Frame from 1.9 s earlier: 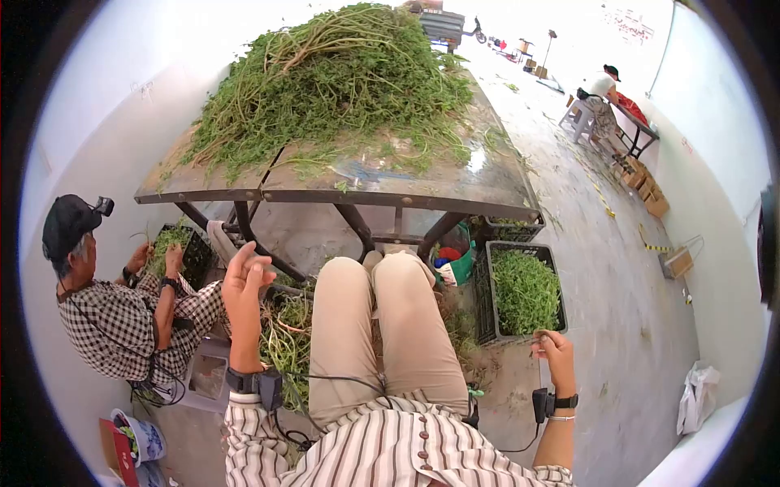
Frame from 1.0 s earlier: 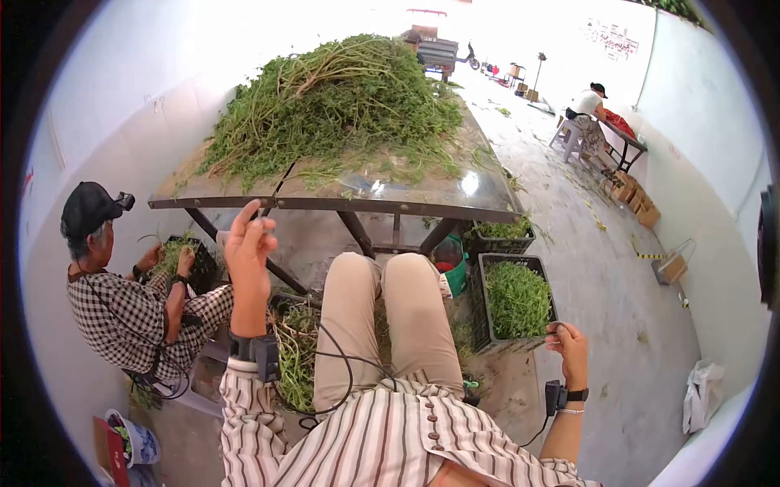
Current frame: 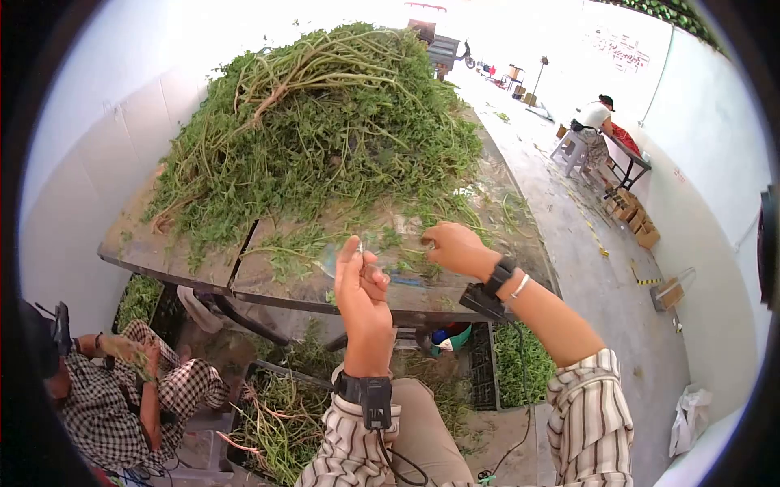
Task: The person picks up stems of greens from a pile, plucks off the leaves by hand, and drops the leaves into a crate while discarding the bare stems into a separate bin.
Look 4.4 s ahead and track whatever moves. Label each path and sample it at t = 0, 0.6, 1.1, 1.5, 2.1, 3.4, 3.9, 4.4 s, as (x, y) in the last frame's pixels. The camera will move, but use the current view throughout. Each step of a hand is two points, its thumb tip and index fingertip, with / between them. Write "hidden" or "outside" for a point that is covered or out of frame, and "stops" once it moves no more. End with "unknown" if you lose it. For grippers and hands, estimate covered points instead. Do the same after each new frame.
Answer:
long pale branching stem: (441, 231) (431, 154) (430, 151) (439, 168) (452, 176) (427, 198) (438, 190) (472, 177)
left hand: (351, 254)/(352, 238) (366, 261)/(370, 247) (400, 296)/(407, 286) (355, 321)/(367, 314) (370, 236)/(386, 230) (410, 243)/(415, 237) (418, 246)/(418, 236) (385, 239)/(393, 235)
right hand: (432, 251)/(430, 242) (441, 161)/(436, 164) (447, 159)/(438, 158) (453, 175)/(446, 177) (465, 184)/(458, 187) (443, 205)/(435, 210) (455, 197)/(446, 201) (492, 187)/(484, 190)

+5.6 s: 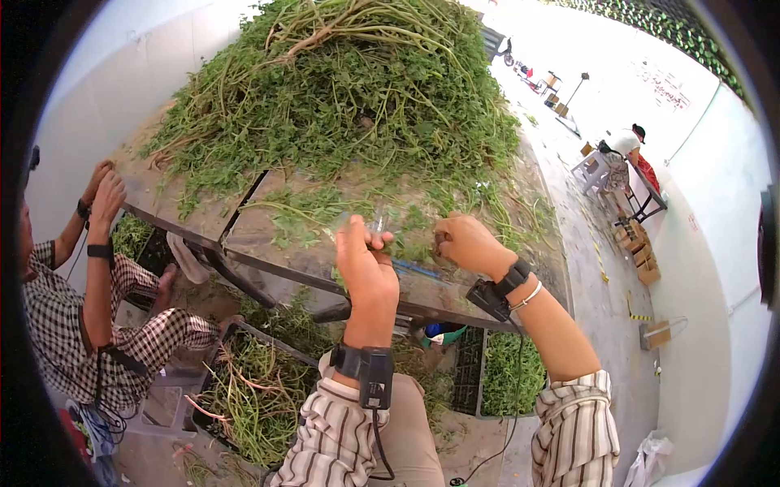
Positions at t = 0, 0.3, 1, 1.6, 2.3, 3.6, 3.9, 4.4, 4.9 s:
bunch of plucked green leaves: hidden (419, 243) (407, 248) (405, 241) (416, 239) (409, 261) (409, 263) (425, 248) (434, 252)
small leafy sprig: hidden hidden (450, 207) (456, 194) (437, 221) hidden hidden hidden hidden
thin green sprig: hidden hidden hidden hidden hidden (503, 241) (505, 225) (453, 228) (459, 230)
left hand: (351, 220)/(354, 218) (407, 220)/(400, 214) (362, 221)/(379, 217) (409, 219)/(409, 211) (422, 225)/(422, 224) (379, 224)/(389, 224) (380, 222)/(390, 224) (443, 229)/(446, 220) (454, 237)/(457, 235)
right hand: (447, 244)/(444, 235) (441, 227)/(443, 222) (459, 219)/(472, 215) (484, 185)/(479, 183) (460, 229)/(454, 217) (511, 244)/(505, 228) (512, 213)/(508, 208) (463, 223)/(464, 231) (468, 229)/(465, 227)

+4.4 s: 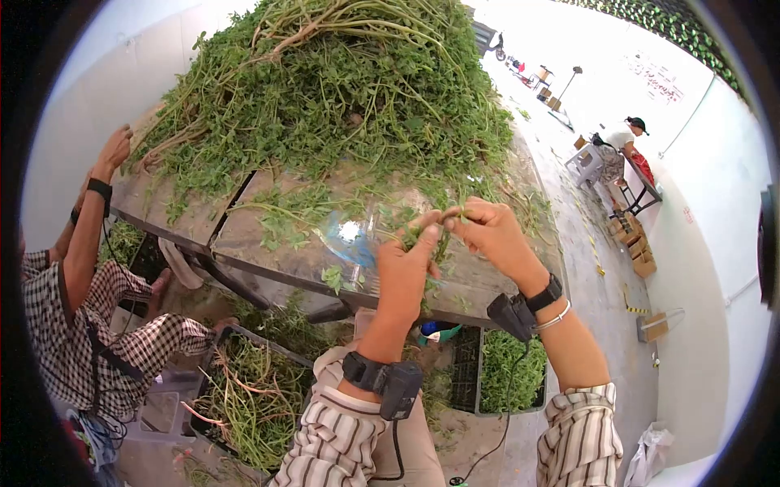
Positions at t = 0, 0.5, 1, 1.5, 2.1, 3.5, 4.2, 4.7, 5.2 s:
bunch of plucked green leaves: (417, 247) (426, 251) (435, 257) (419, 255) (419, 255) (408, 249) (408, 249) (410, 266) (413, 253)
thin green sprig: (446, 225) (452, 227) (469, 231) hidden hidden hidden hidden hidden hidden
slender leafy stem: hidden hidden hidden (504, 236) (527, 197) (491, 224) hidden hidden hidden
left hand: (435, 227)/(439, 217) (447, 235)/(450, 232) (450, 242)/(456, 247) (422, 226)/(421, 228) (424, 229)/(426, 228) (397, 219)/(405, 221) (377, 220)/(390, 220) (377, 223)/(389, 226) (384, 225)/(397, 224)
right hand: (456, 219)/(457, 228) (461, 226)/(459, 224) (481, 221)/(483, 236) (503, 255)/(496, 243) (552, 168)/(546, 164) (530, 206)/(521, 202) (447, 197)/(447, 186) (467, 172)/(459, 166) (467, 207)/(456, 197)

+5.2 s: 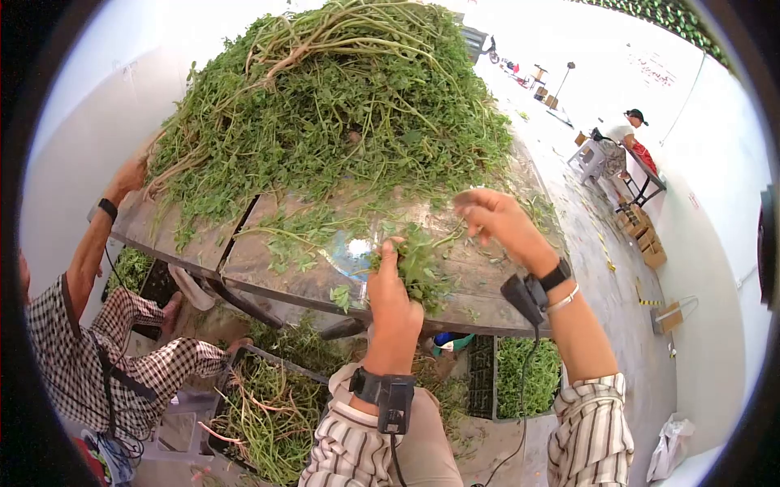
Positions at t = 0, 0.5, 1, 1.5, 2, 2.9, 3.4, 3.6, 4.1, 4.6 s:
leafy green stalk: hidden hidden hidden hidden hidden (513, 213) (495, 211) (487, 203) (442, 223) (445, 236)
left hand: (387, 242)/(400, 241) (387, 244)/(397, 240) (405, 242)/(411, 241) (393, 233)/(416, 237) (394, 237)/(412, 242) (398, 246)/(410, 245) (394, 241)/(407, 243) (394, 243)/(408, 244) (422, 247)/(427, 242) (407, 238)/(415, 232)
right hand: (467, 219)/(456, 209) (464, 218)/(461, 205) (497, 199)/(497, 194) (466, 239)/(463, 228) (447, 264)/(444, 260) (522, 216)/(520, 214) (505, 219)/(504, 213) (500, 211)/(500, 205) (467, 219)/(467, 207) (472, 236)/(465, 220)

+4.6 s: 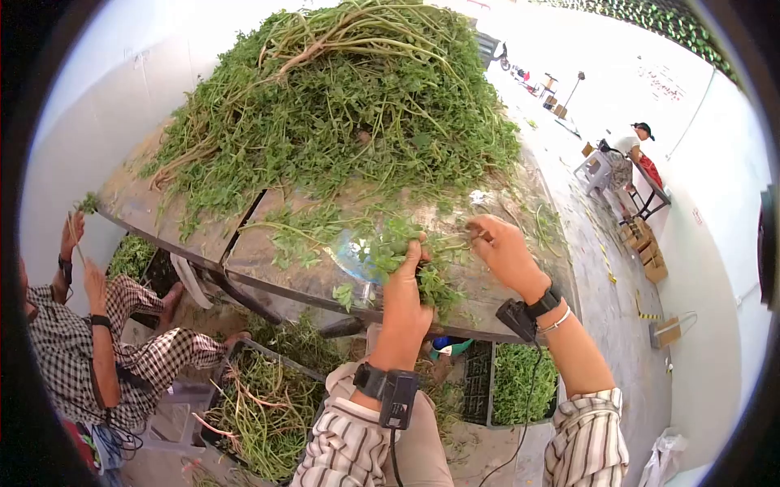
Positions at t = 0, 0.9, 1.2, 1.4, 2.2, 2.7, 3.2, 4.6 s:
leafy green stalk: (451, 240) (453, 243) (478, 233) hidden hidden hidden hidden hidden
clump of bare stem scraps: hidden hidden hidden (504, 240) (498, 240) (475, 238) (483, 231) hidden
left hand: (414, 240)/(422, 235) (435, 248)/(439, 246) (431, 244)/(438, 246) (415, 240)/(425, 243) (420, 242)/(427, 242) (421, 244)/(427, 246) (419, 245)/(426, 247) (416, 255)/(431, 252)
right hand: (477, 242)/(471, 225) (467, 246)/(471, 246) (495, 217)/(496, 221) (533, 209)/(529, 218) (504, 236)/(505, 206) (477, 258)/(479, 216) (491, 247)/(494, 235) (476, 344)/(483, 317)

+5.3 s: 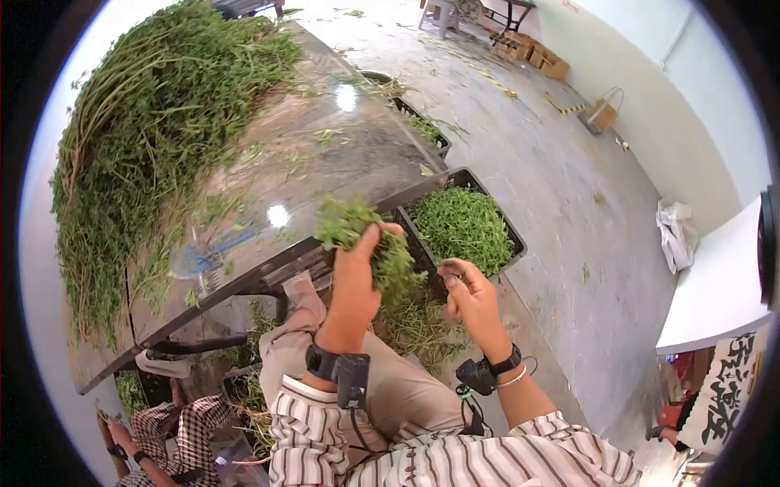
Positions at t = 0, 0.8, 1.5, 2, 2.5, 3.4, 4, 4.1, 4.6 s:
bunch of plucked green leaves: (369, 243) (456, 259) hidden hidden hidden hidden hidden hidden hidden
left hand: (372, 231)/(383, 229) (461, 284)/(456, 266) (226, 222)/(212, 195) (120, 323)/(110, 315) (119, 334)/(111, 327) (127, 317)/(120, 309) (133, 312)/(125, 304) (132, 313)/(124, 305) (138, 303)/(133, 293)
right hand: (450, 281)/(446, 265) (452, 295)/(454, 280) (459, 214)/(457, 196) (172, 281)/(163, 276) (164, 259)/(153, 252) (214, 240)/(217, 241) (173, 246)/(170, 237) (179, 239)/(176, 229) (161, 195)/(162, 191)

